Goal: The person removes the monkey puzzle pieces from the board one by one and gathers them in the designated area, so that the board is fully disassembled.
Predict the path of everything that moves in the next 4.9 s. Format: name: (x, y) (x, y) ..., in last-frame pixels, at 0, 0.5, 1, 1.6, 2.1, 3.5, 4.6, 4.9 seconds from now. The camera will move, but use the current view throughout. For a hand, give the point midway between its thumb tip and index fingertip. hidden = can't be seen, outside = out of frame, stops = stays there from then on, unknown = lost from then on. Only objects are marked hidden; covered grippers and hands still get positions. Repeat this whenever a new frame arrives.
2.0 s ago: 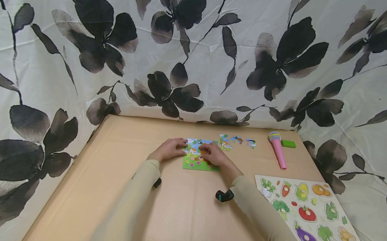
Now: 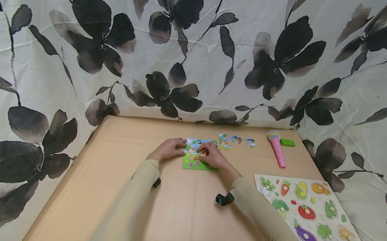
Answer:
monkey face puzzle piece: (202, 153) (202, 152) (202, 152) (211, 148) (233, 147) (238, 150) stops
right hand: (197, 156) (198, 154) (198, 153) (206, 147) (230, 145) (238, 150) (233, 148) (217, 149)

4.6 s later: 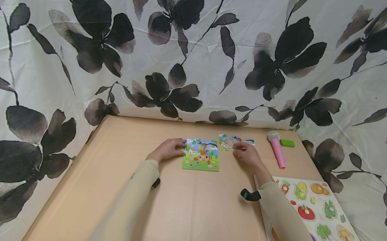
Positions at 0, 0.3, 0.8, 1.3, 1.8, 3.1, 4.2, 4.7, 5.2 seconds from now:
blue and green puzzle piece with monkey ear: (212, 154) (212, 154) (212, 154) (212, 154) (211, 153) (212, 153) (223, 148) (242, 147) (253, 151)
right hand: (233, 148) (217, 149) (208, 154) (207, 154) (207, 155) (206, 155) (218, 146) (237, 146) (250, 151)

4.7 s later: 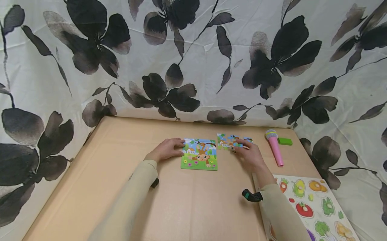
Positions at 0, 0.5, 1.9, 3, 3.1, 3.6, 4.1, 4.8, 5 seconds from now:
blue and green puzzle piece with monkey ear: (239, 146) (251, 150) stops
right hand: (235, 145) (248, 150) (249, 153) (218, 148) (211, 150) (193, 156) (191, 157) (188, 161) (187, 162)

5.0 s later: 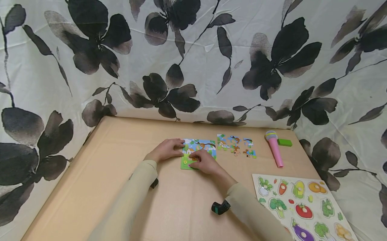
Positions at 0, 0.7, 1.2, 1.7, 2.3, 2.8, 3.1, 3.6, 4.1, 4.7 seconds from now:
green corner puzzle piece with flowers: (187, 161) (188, 161) (188, 161) (188, 161) (189, 160) (192, 159) (200, 157) (221, 158) stops
right hand: (187, 162) (187, 162) (187, 163) (186, 163) (189, 160) (193, 155) (200, 154) (219, 157) (222, 157) (223, 158)

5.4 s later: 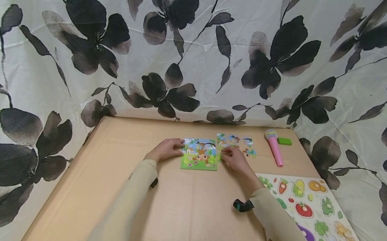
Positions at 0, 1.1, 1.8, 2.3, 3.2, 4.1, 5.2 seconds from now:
green edge puzzle piece with monkey body: (199, 163) (199, 163) (198, 162) (198, 162) (199, 162) (201, 160) (237, 162)
right hand: (220, 154) (198, 160) (195, 162) (195, 162) (196, 164) (198, 158) (237, 160)

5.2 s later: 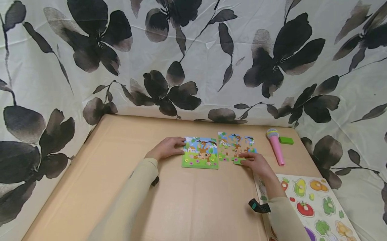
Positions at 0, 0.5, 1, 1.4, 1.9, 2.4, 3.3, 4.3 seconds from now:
right hand: (239, 159) (238, 159) (237, 160) (238, 160) (233, 156) (213, 156) (207, 157) (206, 157)

